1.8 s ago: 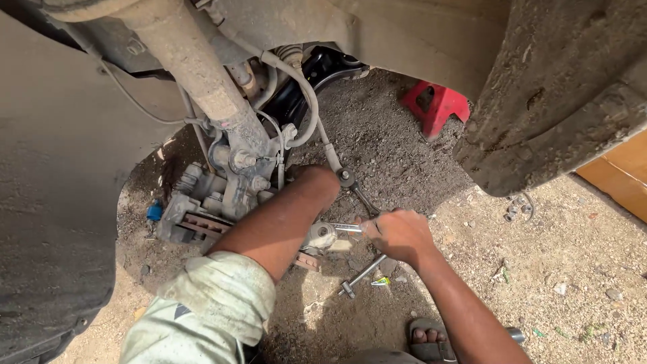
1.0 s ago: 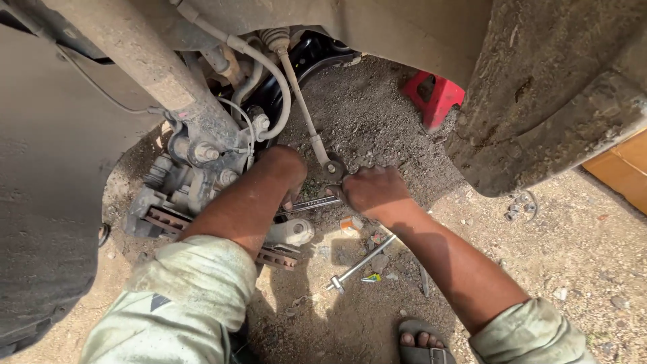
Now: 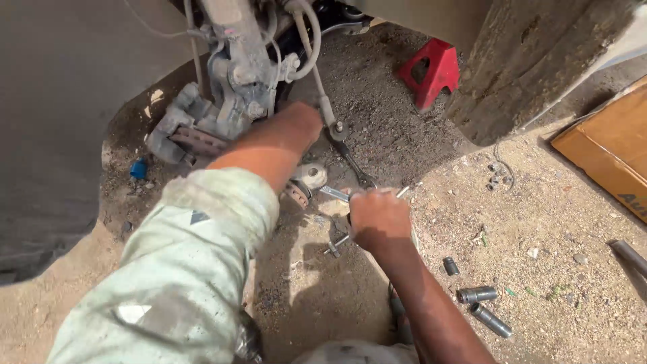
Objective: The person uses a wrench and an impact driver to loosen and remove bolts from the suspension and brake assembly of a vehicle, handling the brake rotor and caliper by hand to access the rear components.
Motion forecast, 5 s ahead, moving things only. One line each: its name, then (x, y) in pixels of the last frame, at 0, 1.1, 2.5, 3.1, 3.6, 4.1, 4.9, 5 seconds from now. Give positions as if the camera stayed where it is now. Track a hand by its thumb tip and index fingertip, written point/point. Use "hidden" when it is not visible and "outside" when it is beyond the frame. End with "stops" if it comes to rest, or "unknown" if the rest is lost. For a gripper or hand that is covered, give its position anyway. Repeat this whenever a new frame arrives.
silver ring wrench: (339, 195) (333, 169) (336, 150) (335, 151) (341, 160) (340, 172) (337, 198) (338, 196)
left hand: (305, 146)/(308, 139) (307, 163)/(308, 154) (312, 152)/(312, 151) (303, 158)/(306, 154) (303, 163)/(305, 158) (304, 164)/(302, 158) (301, 168)/(298, 166) (304, 167)/(306, 162)
right hand: (362, 210)/(365, 213) (348, 152)/(368, 163) (344, 133)/(358, 135) (348, 136)/(359, 136) (361, 172)/(376, 170) (366, 183)/(372, 183) (348, 207)/(362, 215) (336, 205)/(366, 218)

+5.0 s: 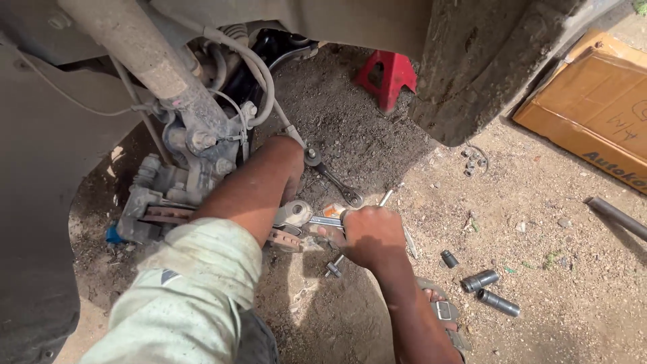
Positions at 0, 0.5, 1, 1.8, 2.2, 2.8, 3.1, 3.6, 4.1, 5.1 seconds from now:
silver ring wrench: (326, 221) (304, 184) (318, 194) (308, 189) (307, 185) (318, 200) (319, 210) (316, 219) (322, 209) (303, 175)
left hand: (285, 197)/(285, 191) (285, 185)/(284, 186) (282, 193)/(280, 188) (281, 186)/(276, 175) unknown
right hand: (325, 231)/(358, 235) (311, 169)/(337, 173) (324, 187)/(355, 194) (320, 172)/(348, 176) (317, 169)/(343, 177) (332, 193)/(356, 204) (325, 197)/(350, 209) (321, 218)/(351, 228) (323, 201)/(355, 209) (304, 158)/(334, 168)

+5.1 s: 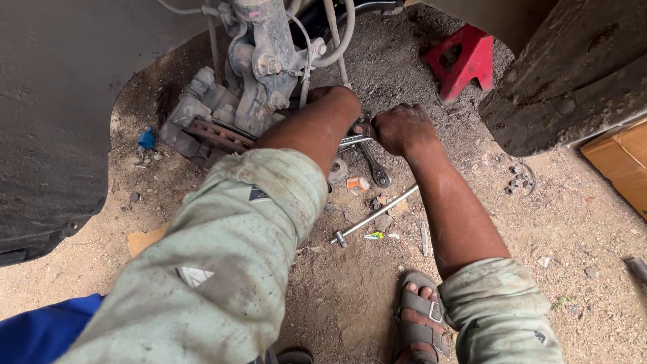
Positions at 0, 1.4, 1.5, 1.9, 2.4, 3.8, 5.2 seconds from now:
silver ring wrench: (353, 141) (356, 166) (365, 174) (364, 186) hidden (354, 179) (354, 152)
right hand: (362, 124)/(387, 144) (379, 154)/(396, 171) (378, 162)/(394, 183) (375, 171)/(391, 184) (378, 195)/(394, 203) (361, 176)/(393, 207) (367, 142)/(394, 155)

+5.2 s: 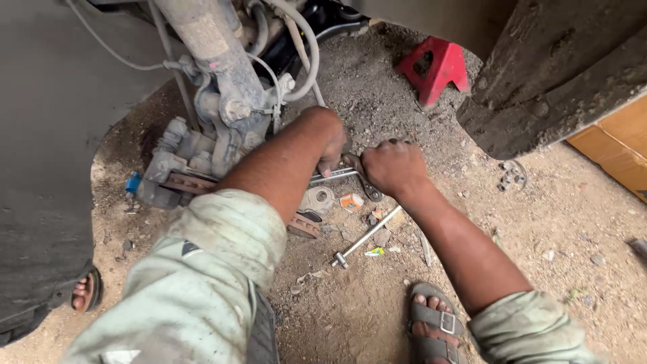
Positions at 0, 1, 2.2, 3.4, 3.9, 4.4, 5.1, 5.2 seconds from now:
silver ring wrench: (337, 174) (345, 188) (348, 177) (484, 254) stops
left hand: (323, 176)/(325, 168) (327, 183)/(331, 183) (354, 178)/(335, 179) (407, 153)/(386, 141) (381, 164)/(366, 153) (367, 138)/(366, 121) (371, 141)/(376, 121) (367, 142)/(370, 122)
right hand: (349, 162)/(378, 170) (377, 187)/(379, 193) (379, 206)/(377, 201) (517, 205)/(516, 196) (485, 159)/(496, 143) (436, 187)/(431, 179) (278, 182)/(269, 173) (282, 184)/(272, 172)

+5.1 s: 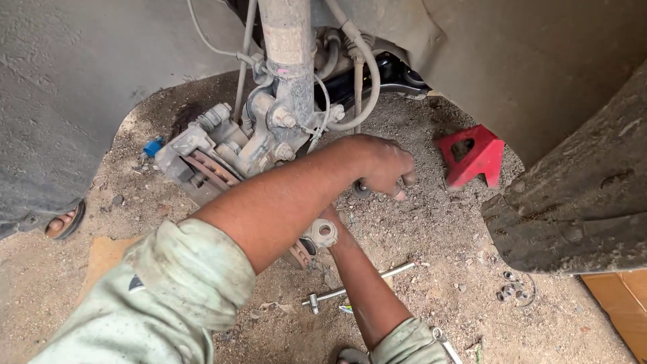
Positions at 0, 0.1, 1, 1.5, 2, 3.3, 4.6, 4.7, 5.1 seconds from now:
left hand: (398, 202)/(409, 186) (394, 202)/(404, 184) (396, 204)/(408, 183) (396, 203)/(409, 179) (399, 203)/(411, 180) (396, 207)/(409, 183) (368, 195)/(370, 179) (362, 194)/(362, 180) (332, 193)/(328, 180)
right hand: (295, 202)/(289, 190) (297, 205)/(292, 190) (291, 216)/(291, 186) (299, 191)/(292, 180) (305, 188)/(293, 183) (290, 208)/(288, 185) (323, 201)/(296, 198) (318, 199)/(293, 198) (298, 205)/(288, 205)

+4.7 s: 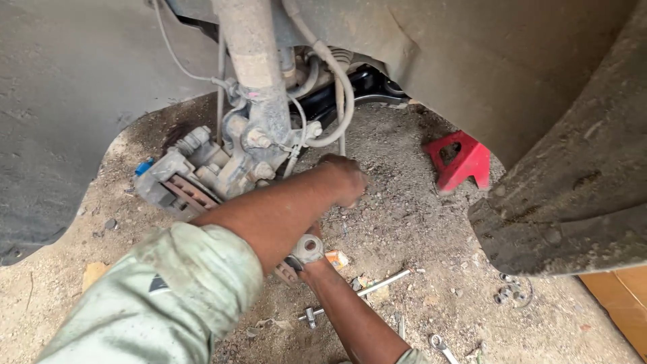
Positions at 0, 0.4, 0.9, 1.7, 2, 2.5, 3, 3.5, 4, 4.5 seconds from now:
left hand: (348, 203)/(348, 188) (319, 203)/(314, 192) (318, 214)/(313, 203) (316, 219)/(309, 210) (314, 220)/(307, 211) (316, 220)/(307, 213) (316, 218)/(307, 212) (316, 220)/(307, 216) (318, 220)/(308, 216) (326, 223)/(315, 220)
right hand: (306, 211)/(283, 211) (287, 218)/(277, 219) (303, 214)/(280, 214) (289, 240)/(285, 235) (291, 227)/(286, 225) (292, 239)/(289, 235) (287, 237)/(279, 233) (293, 236)/(281, 236) (287, 233)/(277, 232) (289, 234)/(280, 228)

